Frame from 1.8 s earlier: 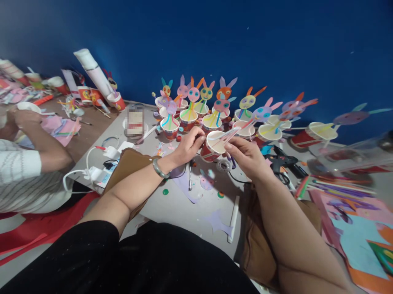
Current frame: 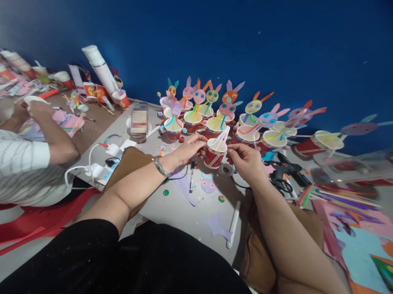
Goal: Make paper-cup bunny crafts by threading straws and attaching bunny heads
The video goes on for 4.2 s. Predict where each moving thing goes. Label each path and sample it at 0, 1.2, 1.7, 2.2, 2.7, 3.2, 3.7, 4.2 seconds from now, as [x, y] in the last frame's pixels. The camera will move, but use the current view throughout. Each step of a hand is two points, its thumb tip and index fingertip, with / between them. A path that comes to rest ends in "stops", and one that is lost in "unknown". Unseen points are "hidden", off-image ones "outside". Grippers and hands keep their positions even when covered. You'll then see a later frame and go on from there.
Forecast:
red paper cup with pink straws: [216, 152] [216, 159] [216, 163] [215, 162] [225, 160] [225, 166] [226, 162] [227, 163]
left hand: [206, 144]/[206, 142] [207, 150]/[211, 150] [206, 158]/[214, 156] [209, 174]/[215, 161] [217, 177]/[225, 155] [218, 184]/[230, 158] [219, 180]/[226, 156] [220, 180]/[227, 158]
right hand: [225, 149]/[224, 150] [221, 153]/[222, 151] [219, 151]/[224, 158] [219, 153]/[222, 156] [233, 152]/[231, 153] [235, 159]/[232, 160] [238, 159]/[235, 161] [237, 160]/[235, 162]

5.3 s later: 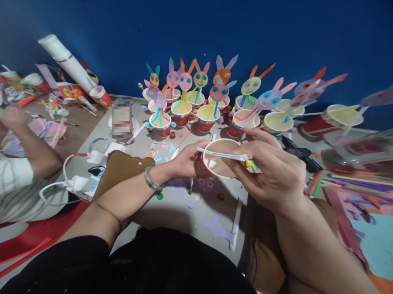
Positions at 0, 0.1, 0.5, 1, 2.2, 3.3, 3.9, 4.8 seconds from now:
right hand: [227, 158]/[224, 159] [226, 158]/[225, 158] [227, 159]/[226, 161] [228, 159]/[228, 160] [220, 159]/[217, 161] [222, 156]/[216, 160] [221, 156]/[217, 161] [218, 157]/[212, 161]

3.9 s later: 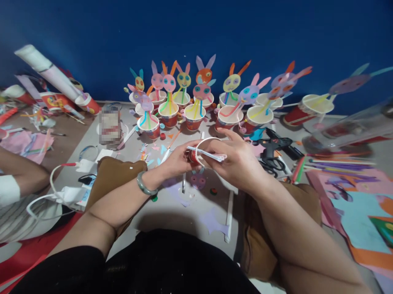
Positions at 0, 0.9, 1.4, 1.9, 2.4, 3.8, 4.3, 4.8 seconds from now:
red paper cup with pink straws: [201, 154] [202, 154] [201, 154] [200, 152] [203, 151] [209, 143] [212, 144] [213, 146]
left hand: [206, 171]/[208, 145] [207, 171]/[207, 144] [203, 167]/[204, 144] [201, 164]/[201, 141] [197, 160]/[198, 141] [198, 144]/[197, 146] [199, 148]/[198, 150] [199, 153]/[197, 153]
right hand: [208, 153]/[204, 158] [205, 154]/[200, 158] [203, 152]/[197, 156] [204, 149]/[205, 156] [205, 149]/[206, 156] [212, 143]/[229, 150] [216, 141]/[234, 147] [212, 143]/[233, 146]

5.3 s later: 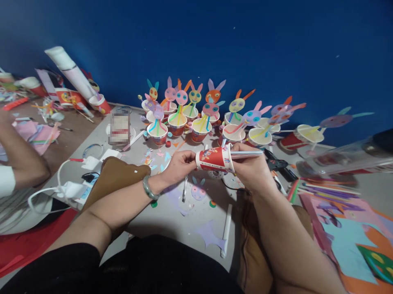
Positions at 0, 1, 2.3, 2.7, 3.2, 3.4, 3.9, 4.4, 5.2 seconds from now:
red paper cup with pink straws: [216, 159] [225, 157] [226, 158] [228, 161] [226, 157] [219, 153] [208, 163] [210, 162] [212, 158]
left hand: [204, 164]/[199, 163] [205, 165]/[201, 165] [213, 171]/[206, 167] [211, 173]/[207, 170] [207, 162]/[206, 164] [206, 154]/[207, 159] [199, 149]/[202, 151] [202, 150]/[202, 157] [202, 150]/[204, 158]
right hand: [215, 157]/[234, 162] [224, 151]/[224, 146] [222, 153]/[225, 145] [221, 155]/[223, 151] [221, 157]/[226, 151] [219, 157]/[229, 155] [202, 164]/[203, 171] [210, 162]/[208, 165] [212, 159]/[216, 161]

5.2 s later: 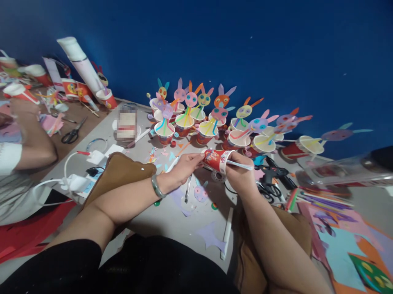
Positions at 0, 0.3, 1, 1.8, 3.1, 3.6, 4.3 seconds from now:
red paper cup with pink straws: [218, 161] [220, 162] [224, 162] [223, 163] [224, 162] [225, 153] [227, 160]
left hand: [209, 153]/[210, 160] [210, 156]/[210, 166] [213, 158]/[209, 170] [206, 165]/[207, 165] [218, 170]/[212, 169] [218, 164]/[217, 160] [217, 168]/[210, 167]
right hand: [219, 162]/[222, 164] [221, 162]/[222, 162] [218, 163]/[221, 163] [217, 164]/[220, 163] [235, 152]/[233, 149] [246, 170]/[254, 136] [241, 160]/[245, 150]

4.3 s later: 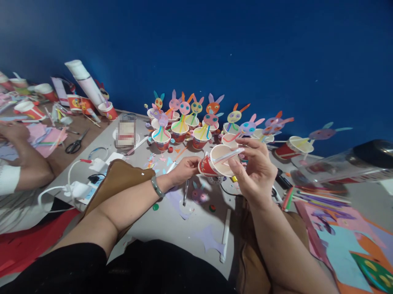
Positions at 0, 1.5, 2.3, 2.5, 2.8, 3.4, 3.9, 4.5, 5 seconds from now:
red paper cup with pink straws: [218, 162] [223, 197] [225, 202] [226, 204] [226, 202] [226, 201] [226, 194] [226, 178] [218, 160]
left hand: [209, 169]/[205, 169] [205, 196]/[209, 195] [204, 200]/[207, 199] [203, 203]/[207, 201] [204, 204]/[208, 203] [206, 201]/[210, 200] [209, 197]/[215, 196] [212, 189]/[216, 186] [211, 172]/[211, 168]
right hand: [228, 160]/[232, 151] [250, 188]/[233, 170] [232, 194]/[230, 182] [236, 194]/[236, 185] [235, 199]/[228, 200] [233, 198]/[229, 197] [234, 186]/[235, 174] [234, 169]/[232, 158] [225, 173]/[228, 142]

